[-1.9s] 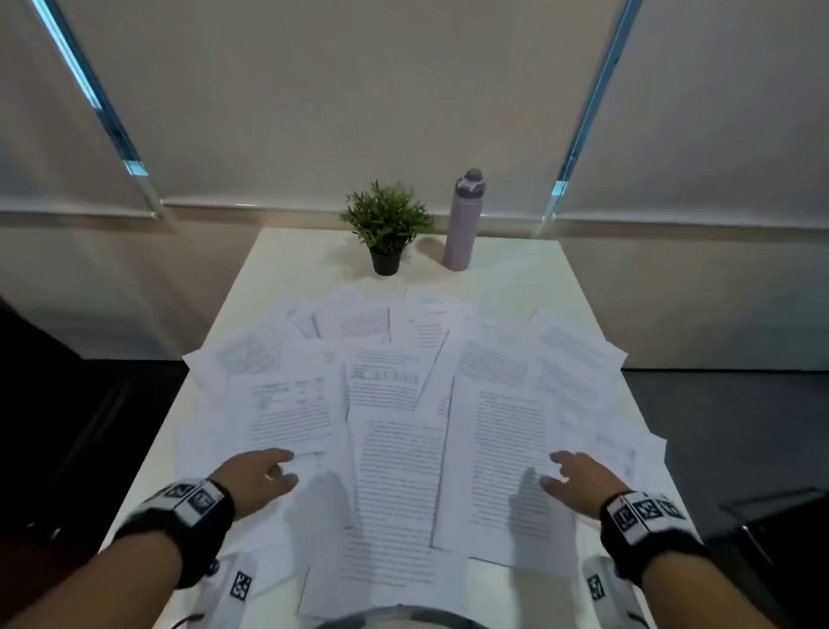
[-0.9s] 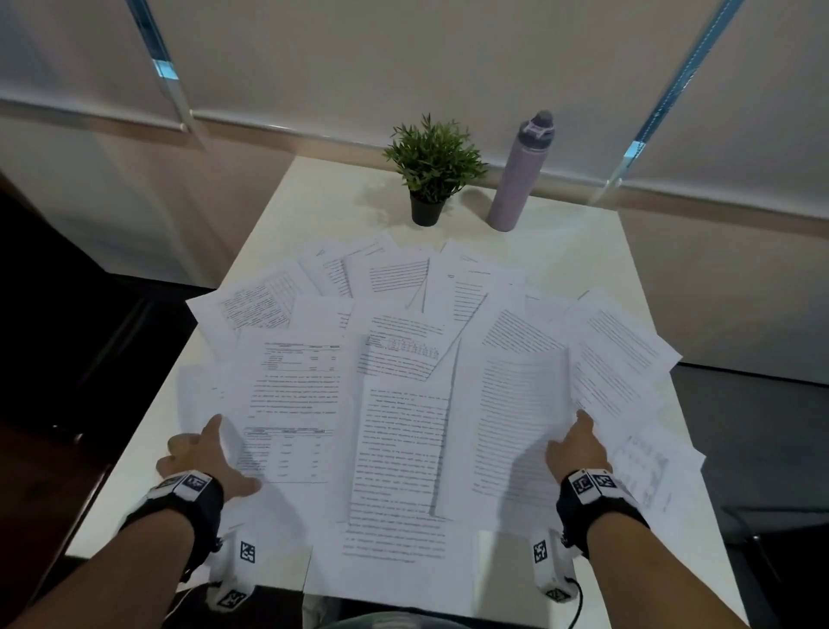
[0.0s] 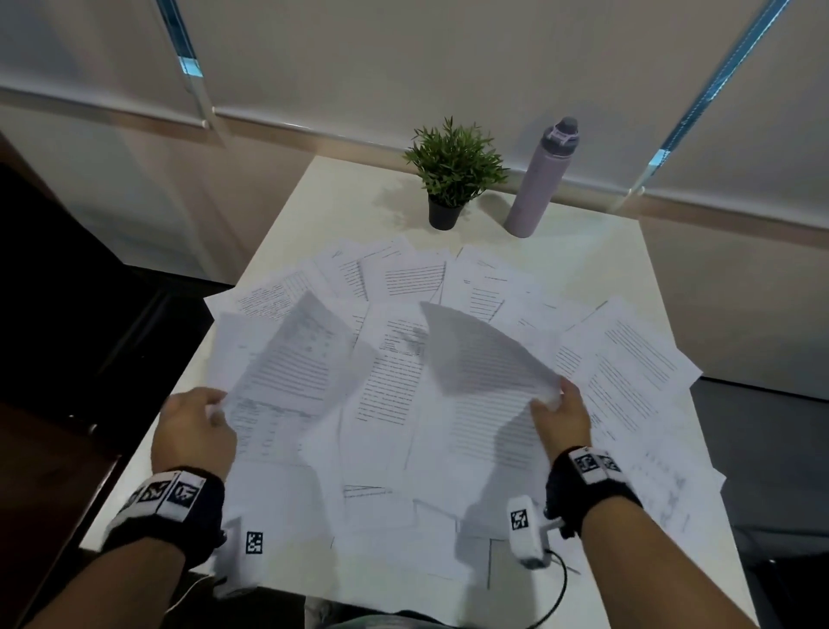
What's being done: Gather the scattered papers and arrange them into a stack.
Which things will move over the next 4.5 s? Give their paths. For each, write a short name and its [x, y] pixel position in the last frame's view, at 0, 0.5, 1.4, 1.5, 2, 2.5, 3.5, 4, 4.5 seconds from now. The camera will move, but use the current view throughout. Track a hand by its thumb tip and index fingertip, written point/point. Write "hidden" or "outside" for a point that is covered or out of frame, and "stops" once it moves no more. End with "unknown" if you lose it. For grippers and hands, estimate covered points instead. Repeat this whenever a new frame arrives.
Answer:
paper stack with two tables on top page: [285, 383] [338, 276] [370, 353] [351, 339] [306, 359] [313, 375] [391, 353] [447, 405] [478, 259]
bunch of printed text sheets: [486, 402] [503, 397] [560, 417] [572, 407] [540, 358] [493, 277] [499, 362] hidden hidden
left hand: [211, 411]/[219, 399] [264, 316]/[257, 300] [317, 384]/[293, 347] [298, 379]/[279, 358] [274, 393]/[244, 401] [257, 417]/[247, 415] [338, 378]/[324, 357] [392, 419]/[377, 412] [413, 307]/[396, 276]
right hand: [538, 402]/[551, 380] [543, 414]/[547, 418] [609, 445]/[611, 444] [614, 433]/[611, 428] [587, 354]/[584, 349] [559, 292]/[567, 308] [512, 408]/[506, 403] [501, 425]/[505, 398] [548, 329]/[551, 305]

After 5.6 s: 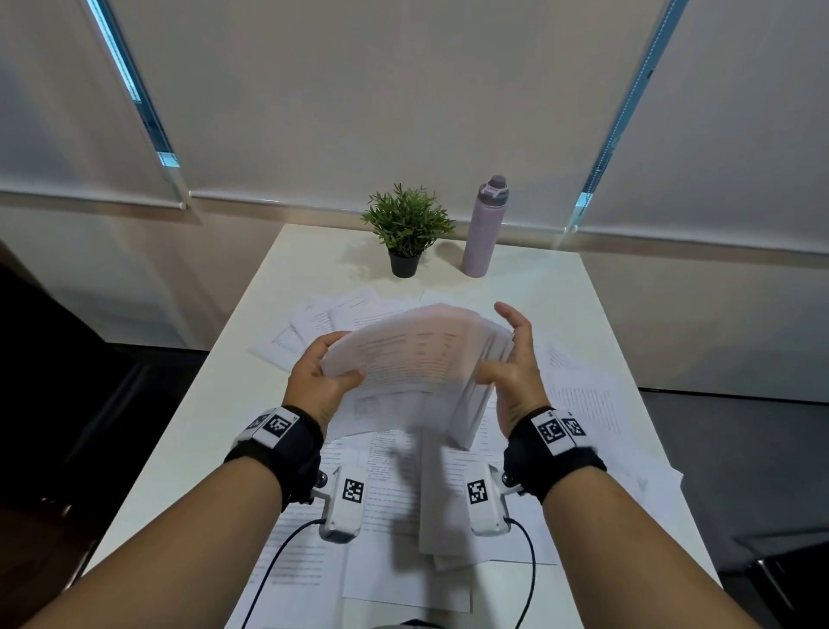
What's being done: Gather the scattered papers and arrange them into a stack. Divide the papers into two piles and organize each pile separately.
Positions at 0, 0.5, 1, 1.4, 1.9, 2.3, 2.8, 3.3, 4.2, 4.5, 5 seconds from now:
paper stack with two tables on top page: [412, 367] [408, 374] [408, 371] [406, 371] [404, 373] [408, 376] [396, 355] [329, 441] [212, 351] [345, 335] [541, 441]
bunch of sheets with one table on top page: hidden hidden hidden hidden hidden hidden hidden [481, 456] [366, 418] [369, 417] [375, 415]
left hand: [366, 376]/[357, 340] [357, 372]/[345, 346] [350, 367]/[339, 337] [361, 380]/[348, 352] [359, 367]/[350, 353] [364, 383]/[353, 358] [357, 356]/[347, 340] [288, 472]/[277, 460] [164, 400]/[165, 396] [298, 382]/[294, 364] [409, 445]/[379, 408]
right hand: [480, 378]/[492, 306] [471, 379]/[467, 343] [478, 363]/[490, 306] [469, 375]/[468, 339] [472, 352]/[452, 316] [457, 373]/[468, 338] [461, 373]/[452, 365] [526, 469]/[549, 442] [400, 426]/[422, 394] [401, 356]/[407, 348] [600, 455]/[592, 452]

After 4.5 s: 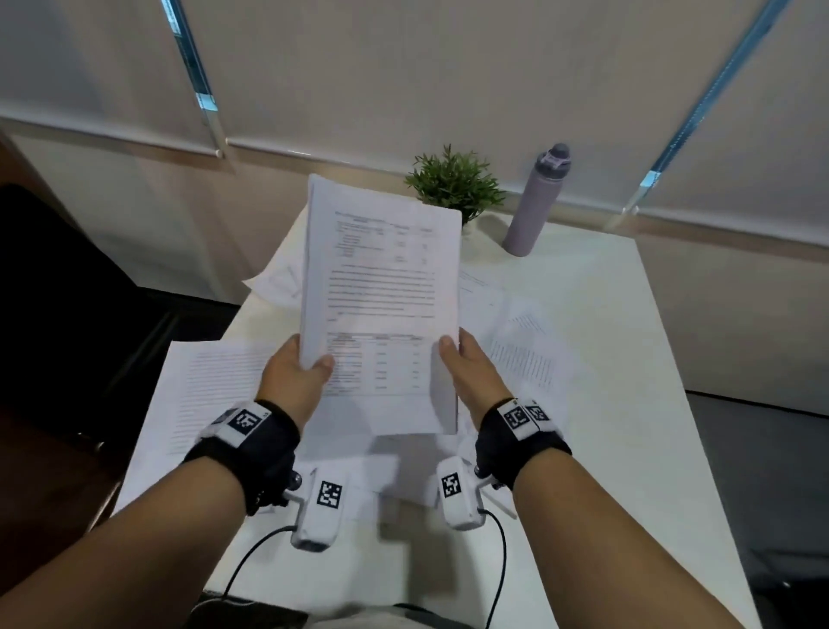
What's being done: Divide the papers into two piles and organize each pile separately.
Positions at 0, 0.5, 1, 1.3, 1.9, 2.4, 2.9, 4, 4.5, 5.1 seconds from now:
paper stack with two tables on top page: [382, 309] [576, 441] [618, 475] [626, 459] stops
paper stack with text top page: [201, 409] [201, 409] [201, 409] [235, 415] [260, 429] [309, 385] [330, 345] [339, 375] [352, 377] [358, 394]
bunch of sheets with one table on top page: [397, 394] [404, 393] [400, 405] [400, 405] [423, 344] [433, 341] [482, 361] [473, 355] [484, 422] [467, 379]
left hand: [330, 354]/[327, 335] [438, 430]/[408, 387] [330, 424]/[305, 394] [247, 440]/[215, 418] [228, 460]/[175, 431] [260, 414]/[264, 419] [278, 367]/[248, 340] [282, 391]/[269, 394] [315, 403]/[287, 396] [314, 397]/[305, 393]
right hand: [440, 337]/[445, 328] [644, 464]/[634, 460] [646, 472]/[659, 433] [479, 417]/[477, 424] [472, 371]/[473, 377] [469, 368]/[490, 351] [533, 391]/[531, 396] [536, 380]/[531, 387] [516, 465]/[519, 471] [527, 395]/[525, 400]

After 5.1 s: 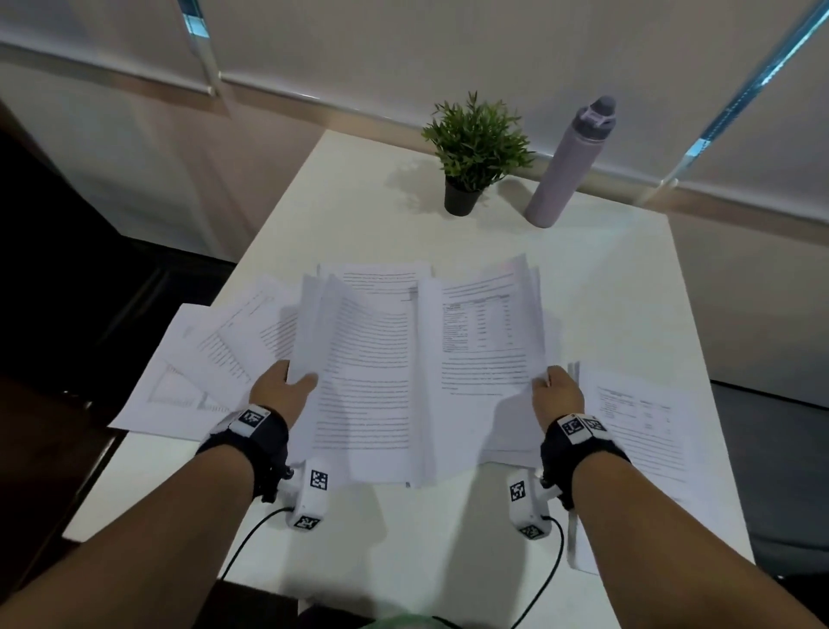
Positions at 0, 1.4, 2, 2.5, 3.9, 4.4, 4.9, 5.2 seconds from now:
paper stack with text top page: [363, 379] [268, 370] [290, 210] [357, 261] [352, 291] [422, 413] [505, 417] [532, 410]
bunch of sheets with one table on top page: [482, 363] [459, 342] [478, 393] [477, 419] [566, 337] [512, 395] hidden hidden
left hand: [313, 374]/[303, 368] [233, 418]/[181, 399] [221, 260]/[184, 206] [302, 305]/[289, 273] [305, 306]/[298, 283] [370, 414]/[364, 391] [355, 427]/[362, 367] [341, 450]/[343, 395]
right hand: [545, 383]/[545, 390] [500, 402]/[505, 383] [553, 405]/[546, 361] [541, 432]/[530, 391] [634, 384]/[626, 345] [542, 440]/[531, 410] [564, 431]/[559, 407] [588, 432]/[584, 403]

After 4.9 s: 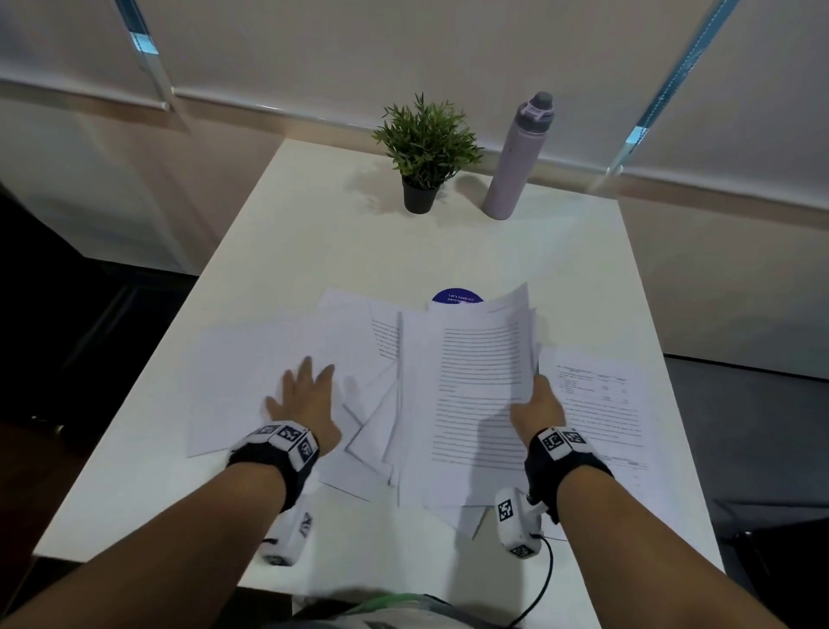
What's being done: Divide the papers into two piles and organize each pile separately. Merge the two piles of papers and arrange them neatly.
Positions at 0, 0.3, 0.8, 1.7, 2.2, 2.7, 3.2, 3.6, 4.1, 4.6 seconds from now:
paper stack with text top page: [469, 399] [494, 391] [499, 386] [489, 395] [396, 399] [403, 406] [426, 390] [412, 416] [433, 309] [417, 312]
left hand: [323, 422]/[328, 363] [312, 444]/[312, 392] [290, 315]/[269, 288] [288, 362]/[282, 337] [331, 377]/[314, 373] [312, 392]/[304, 383] [338, 392]/[328, 390] [347, 395]/[325, 389] [349, 351]/[344, 310] [368, 303]/[347, 297]
right hand: [524, 408]/[519, 386] [546, 407]/[541, 380] [552, 401]/[547, 378] [534, 408]/[531, 373] [481, 398]/[489, 378] [510, 394]/[503, 408] [520, 341]/[516, 352] [475, 408]/[488, 395] [490, 352]/[498, 309] [486, 321]/[528, 252]

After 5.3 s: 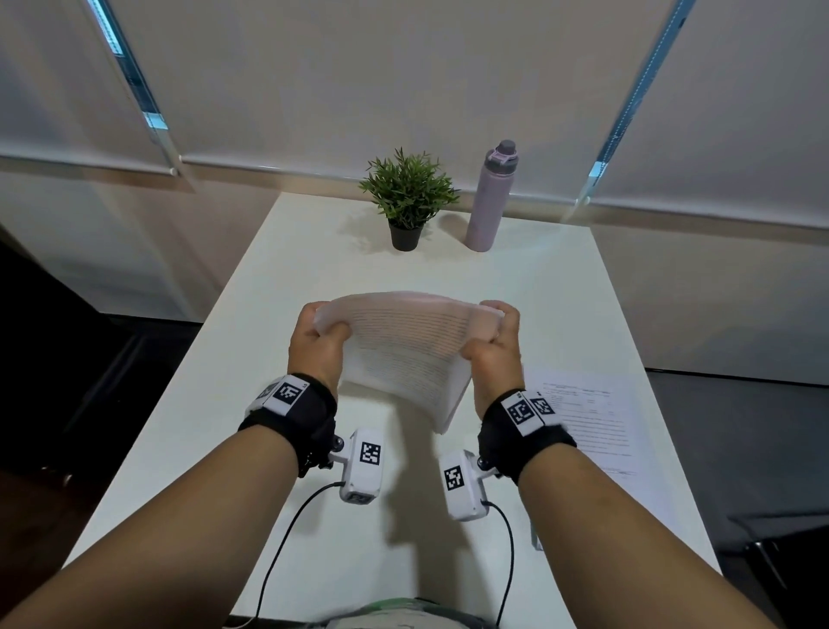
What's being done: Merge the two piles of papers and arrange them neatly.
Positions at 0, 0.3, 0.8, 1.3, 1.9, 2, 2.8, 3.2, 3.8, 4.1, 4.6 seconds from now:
paper stack with text top page: [407, 348] [407, 347] [410, 342] [409, 348] [409, 344] [408, 342] [407, 342] [407, 341] [414, 342] [416, 347] [412, 410]
left hand: [349, 332]/[345, 311] [346, 319]/[338, 303] [338, 311]/[341, 294] [343, 322]/[345, 313] [360, 304]/[340, 296] [346, 284]/[342, 286] [350, 297]/[333, 297] [333, 285]/[338, 289] [353, 310]/[343, 307] [366, 347]/[355, 327] [356, 390]/[352, 381]
right hand: [469, 354]/[478, 307] [473, 338]/[482, 298] [502, 314]/[501, 311] [480, 335]/[477, 305] [476, 326]/[489, 268] [481, 315]/[474, 268] [469, 338]/[469, 298] [462, 327]/[464, 301] [468, 333]/[472, 303] [465, 364]/[466, 322] [608, 458]/[629, 446]

